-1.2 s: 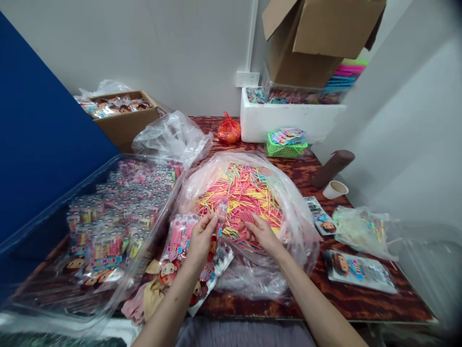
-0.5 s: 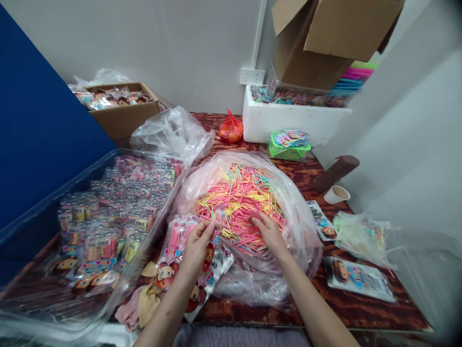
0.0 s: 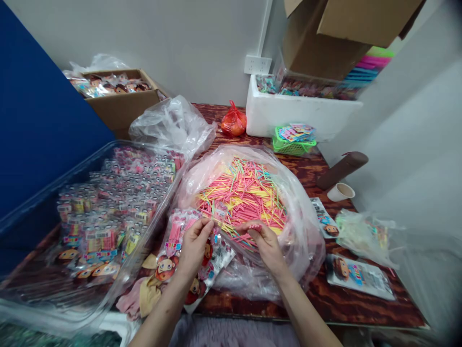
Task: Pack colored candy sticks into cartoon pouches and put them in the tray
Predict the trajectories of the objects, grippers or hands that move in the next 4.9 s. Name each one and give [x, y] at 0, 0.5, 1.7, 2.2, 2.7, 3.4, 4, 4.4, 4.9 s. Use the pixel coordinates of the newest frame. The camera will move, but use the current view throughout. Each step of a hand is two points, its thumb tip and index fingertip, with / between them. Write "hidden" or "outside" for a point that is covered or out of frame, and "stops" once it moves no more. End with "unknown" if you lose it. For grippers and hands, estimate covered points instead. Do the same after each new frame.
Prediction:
small clear plastic pouch: [216, 223] [218, 233] [223, 236] [227, 238] [229, 236] [219, 231] [215, 233] [220, 237] [223, 241]
bunch of pink candy sticks: [247, 228] [244, 237] [245, 242] [251, 235] [250, 210] [241, 215] [245, 220] [248, 221] [256, 211]
left hand: [213, 223]/[215, 226] [211, 226]/[213, 229] [213, 237]/[219, 234] [217, 240]/[223, 240] [221, 239]/[228, 238] [210, 238]/[214, 231] [208, 238]/[212, 232] [212, 243]/[218, 238] [214, 247]/[221, 243]
right hand: [249, 230]/[241, 228] [246, 237]/[236, 238] [245, 243]/[240, 247] [249, 235]/[245, 236] [248, 205]/[242, 208] [242, 217]/[238, 218] [249, 224]/[245, 227] [248, 229]/[245, 230] [252, 216]/[256, 208]

